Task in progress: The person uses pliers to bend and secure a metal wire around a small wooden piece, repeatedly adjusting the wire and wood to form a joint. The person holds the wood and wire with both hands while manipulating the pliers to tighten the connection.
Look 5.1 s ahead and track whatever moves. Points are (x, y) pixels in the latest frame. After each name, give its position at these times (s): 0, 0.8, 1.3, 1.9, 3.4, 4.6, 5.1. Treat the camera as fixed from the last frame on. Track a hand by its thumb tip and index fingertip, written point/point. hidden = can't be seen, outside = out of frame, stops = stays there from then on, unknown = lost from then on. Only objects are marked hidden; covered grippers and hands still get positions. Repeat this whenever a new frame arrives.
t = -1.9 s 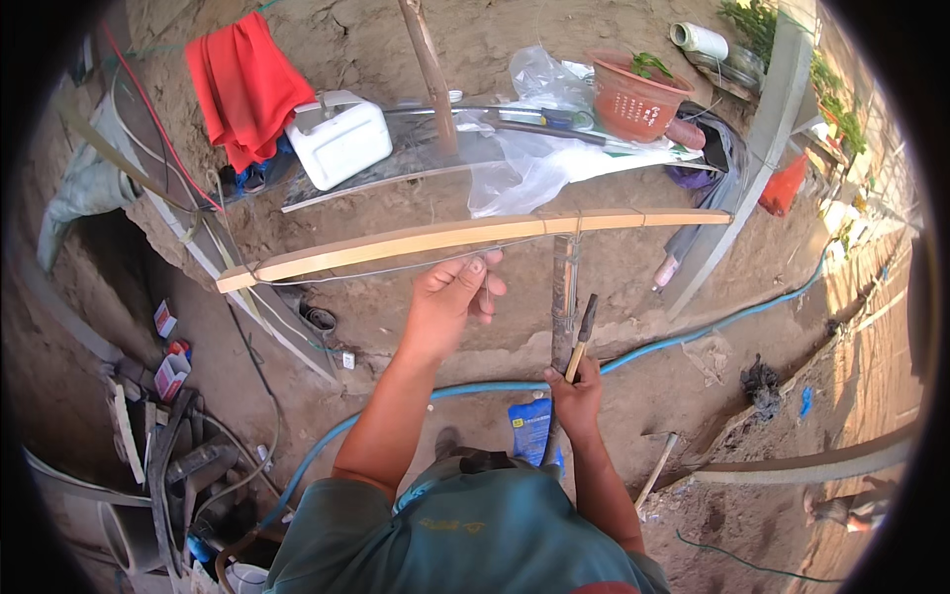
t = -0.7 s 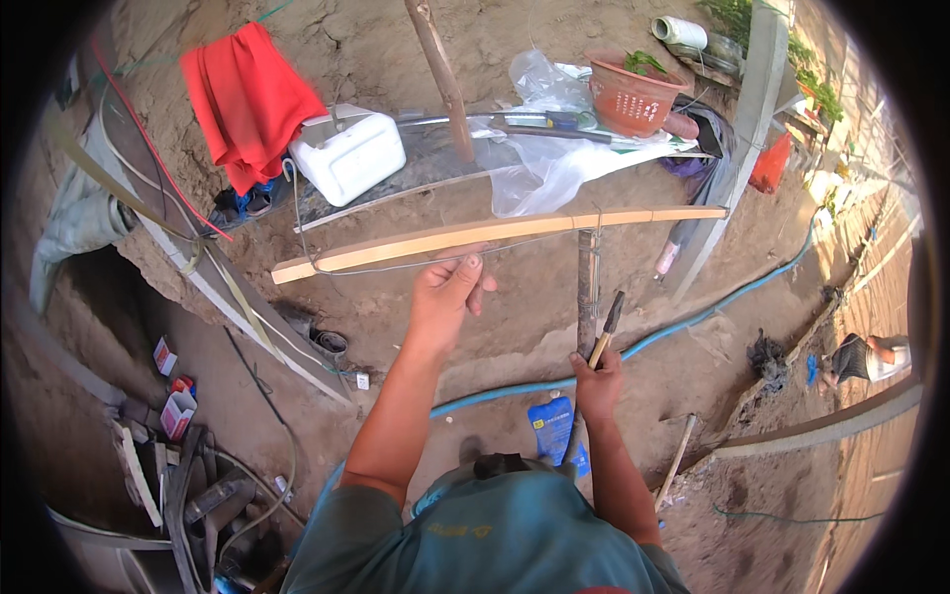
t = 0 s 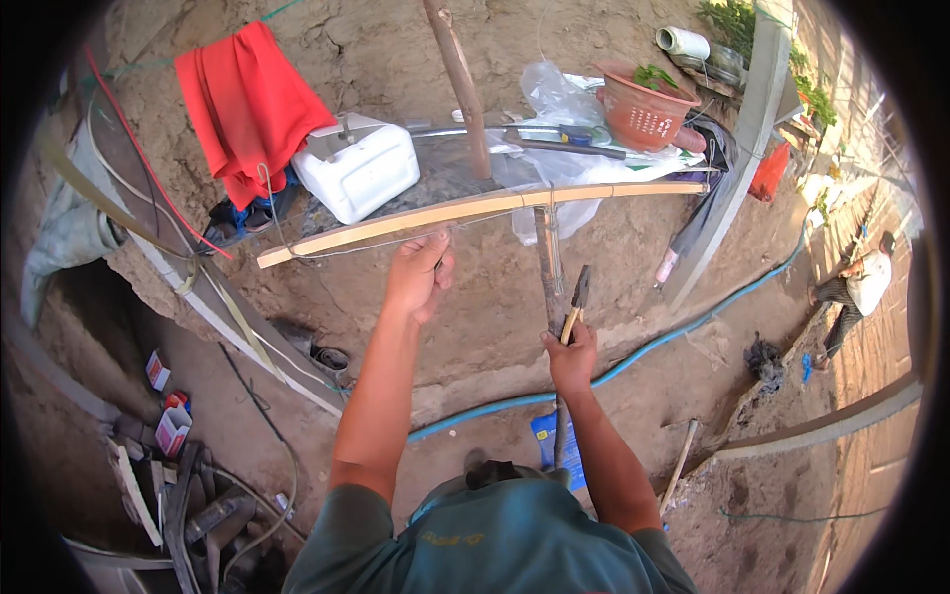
wooden slat and pole frame with wire hooks: (543, 198) (519, 190) (534, 192) (544, 194) (511, 193) (519, 177) (532, 180)
yellow-handled pliers: (574, 307) (536, 246) (468, 219) (473, 204) (557, 527) (578, 515) (544, 515)
left hand: (443, 230)/(451, 238) (430, 218)/(435, 221) (429, 215)/(446, 216) (436, 215)/(452, 215) (478, 364)/(484, 364) (402, 230)/(405, 190) (407, 220)/(402, 196)
right hand: (544, 337)/(561, 327) (500, 272)/(512, 264) (440, 241)/(450, 234) (447, 222)/(453, 225) (538, 533)/(539, 538) (569, 530)/(568, 529) (531, 531)/(531, 530)

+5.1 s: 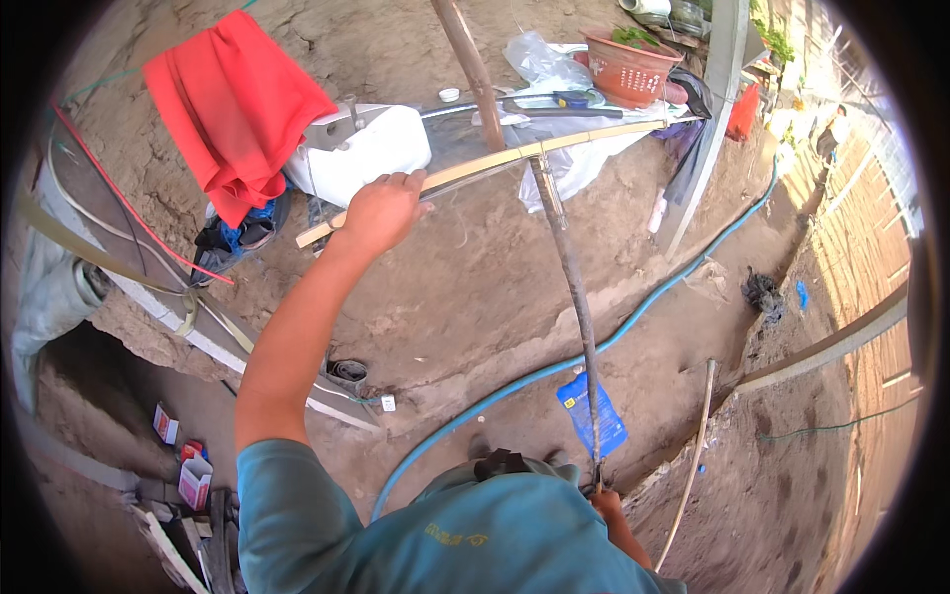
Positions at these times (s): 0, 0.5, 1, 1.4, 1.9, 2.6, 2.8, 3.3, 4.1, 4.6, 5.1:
yellow-handled pliers: (600, 480) (596, 485) (625, 450) (782, 335) (617, 415) (473, 350) (455, 376) (468, 392) (469, 398) (450, 412) (423, 421)
left hand: (425, 206)/(415, 182) (420, 200)/(416, 185) (415, 199)/(412, 178) (418, 203)/(411, 175) (485, 297)/(485, 274) (484, 353)/(478, 361) (469, 378)/(465, 386) (485, 390)/(480, 399) (483, 396)/(477, 408) (462, 412)/(458, 420) (435, 420)/(432, 428)
right hand: (592, 498)/(591, 496) (582, 498)/(585, 498) (613, 465)/(612, 467) (760, 349)/(759, 347) (598, 436)/(600, 432) (608, 200)/(608, 195) (570, 121)/(568, 121) (551, 127)/(549, 133) (502, 126)/(496, 121) (475, 158)/(478, 160) (455, 117)/(470, 113)

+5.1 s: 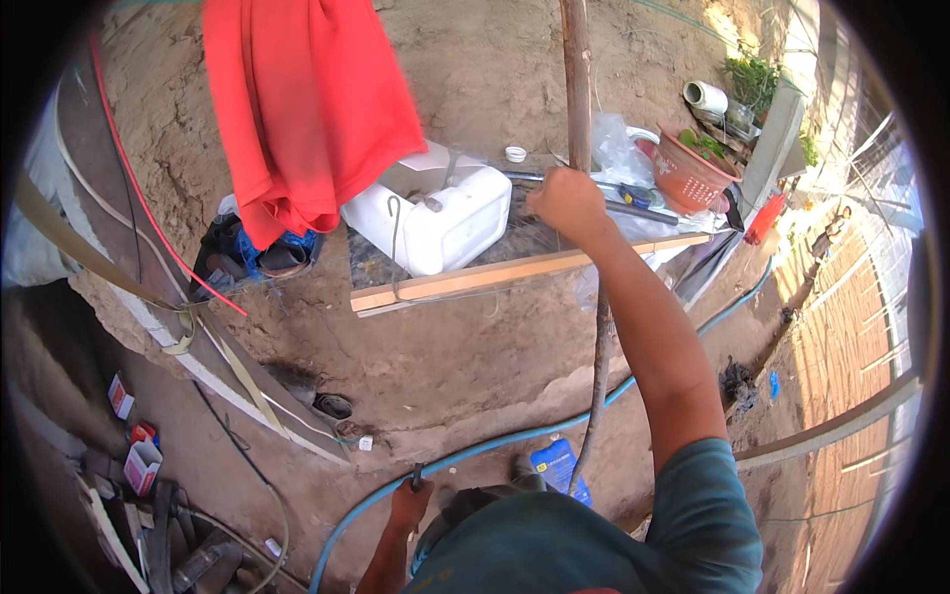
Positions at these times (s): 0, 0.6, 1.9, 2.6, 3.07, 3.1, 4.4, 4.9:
yellow-handled pliers: (417, 480) (479, 448) (642, 454) (630, 418) (628, 391) (628, 388) (706, 328) (704, 319)
left hand: (431, 481)/(425, 487) (496, 451)/(496, 448) (654, 434)/(651, 437) (643, 416)/(641, 418) (641, 389)/(639, 394) (641, 387)/(639, 392) (711, 293)/(705, 260) (689, 254)/(689, 233)
right hand: (539, 192)/(552, 191) (577, 453)/(578, 447) (653, 483)/(649, 484) (650, 446)/(646, 445) (698, 307)/(698, 300) (696, 288)/(697, 282) (702, 351)/(706, 343) (707, 346)/(710, 341)

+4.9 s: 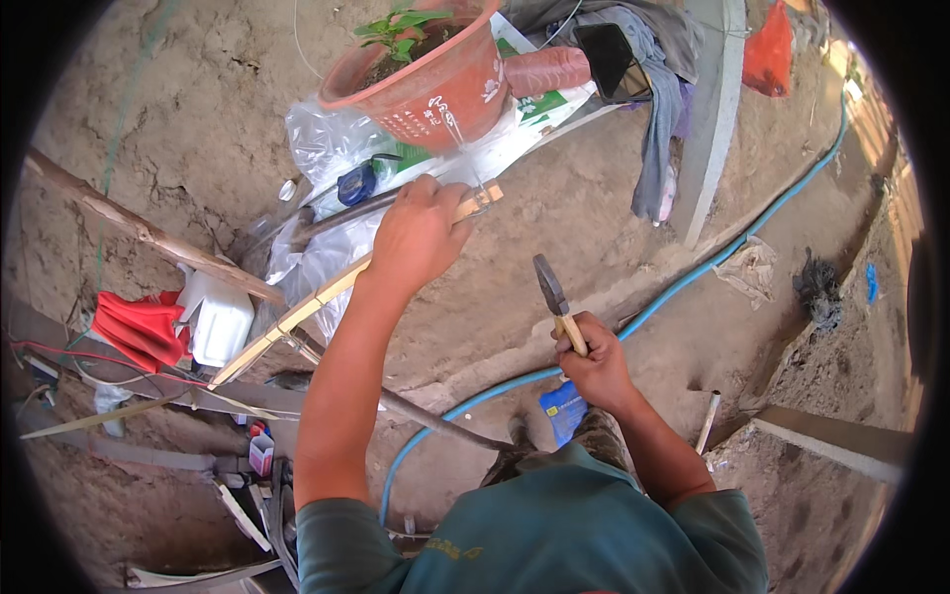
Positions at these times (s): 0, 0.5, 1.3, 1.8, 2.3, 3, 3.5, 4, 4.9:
wooden slat and pole frame with wire hooks: (285, 324) (264, 361) (252, 416) (250, 436) (248, 431) (244, 430) (247, 424) (239, 441) (240, 441)
yellow-handled pliers: (560, 306) (563, 374) (599, 463) (652, 474) (639, 480) (646, 475) (745, 456) hidden (685, 475)
left hand: (462, 222)/(459, 183) (449, 292)/(449, 236) (432, 385)/(433, 333) (461, 398)/(463, 341) (436, 376)/(428, 318) (413, 373)/(403, 318) (395, 377)/(383, 323) (369, 392)/(349, 344) (394, 391)/(380, 343)
right hand: (563, 354)/(563, 349) (555, 412)/(555, 406) (584, 490)/(584, 482) (635, 494)/(633, 488) (622, 499)/(620, 494) (628, 491)/(629, 484) (734, 460)/(733, 462) unknown

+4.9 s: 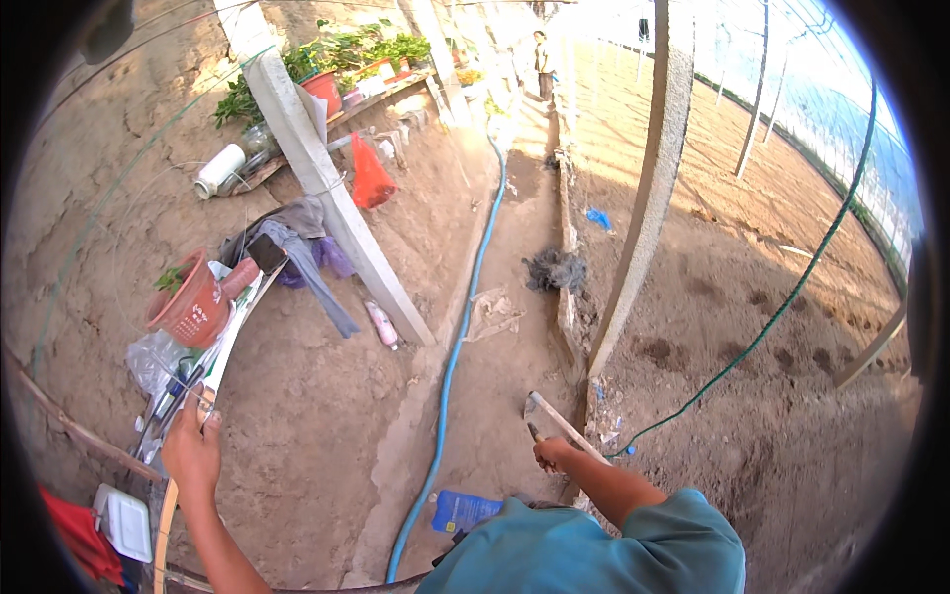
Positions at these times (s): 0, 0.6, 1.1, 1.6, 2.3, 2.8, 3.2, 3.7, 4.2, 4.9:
wooden slat and pole frame with wire hooks: (160, 564) (160, 563) (160, 564) (160, 564) (160, 571) (160, 570) (160, 569) (164, 532) (158, 543) (156, 544)
yellow-handled pliers: (537, 437) (562, 483) (555, 492) (552, 495) (550, 495) (550, 497) (547, 485) (562, 94) (515, 431) (395, 426)
right hand: (535, 453)/(537, 456) (558, 494)/(566, 497) (551, 505)/(561, 504) (551, 508)/(560, 506) (549, 508)/(558, 506) (547, 509)/(558, 508) (551, 492)/(556, 493) (551, 104)/(555, 118) (517, 444)/(518, 449) (423, 453)/(410, 447)

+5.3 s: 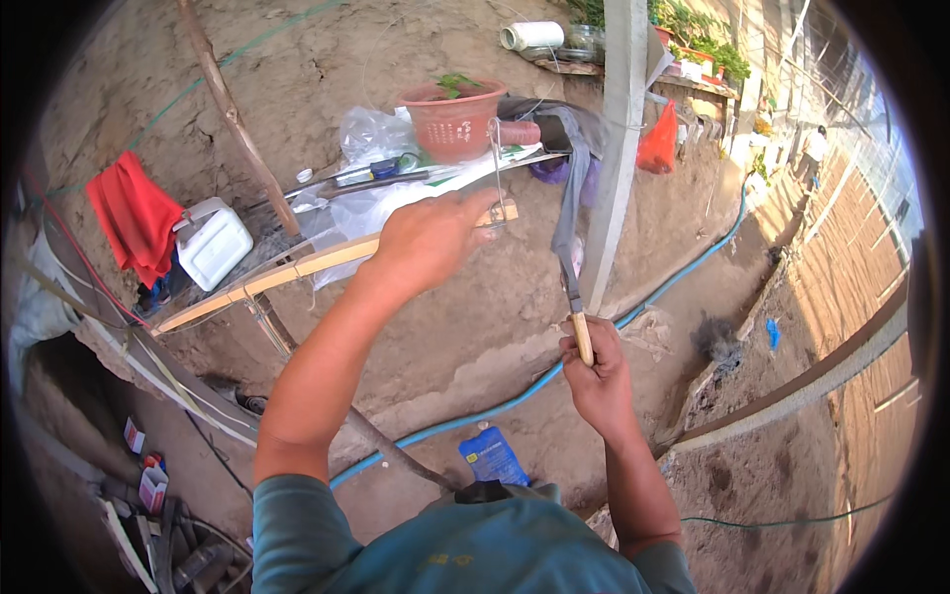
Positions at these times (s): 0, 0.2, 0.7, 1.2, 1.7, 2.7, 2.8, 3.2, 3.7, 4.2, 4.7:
wooden slat and pole frame with wire hooks: (254, 288) (257, 286) (243, 317) (256, 310) (269, 300) (279, 293) (279, 292) (294, 283) (308, 280) (317, 276) (296, 285)
yellow-handled pliers: (577, 316) (570, 310) (580, 267) (604, 259) (578, 270) (593, 268) (592, 271) (611, 270) (640, 259) (647, 250) (613, 268)
left hand: (483, 236)/(493, 193) (488, 239)/(492, 197) (508, 236)/(496, 213) (530, 224)/(519, 210) (533, 227)/(524, 205) (535, 224)/(543, 191) (536, 225)/(545, 192) (551, 234)/(558, 198) (577, 237)/(580, 205) (579, 233)/(575, 197) (553, 225)/(552, 189)
right hand: (571, 356)/(567, 335) (564, 354)/(561, 331) (595, 323)/(583, 296) (617, 303)/(603, 283) (583, 308)/(566, 283) (586, 310)/(583, 298) (586, 310)/(580, 300) (626, 322)/(613, 313) (671, 299)/(666, 291) (679, 269)/(690, 253) (619, 305)/(650, 286)

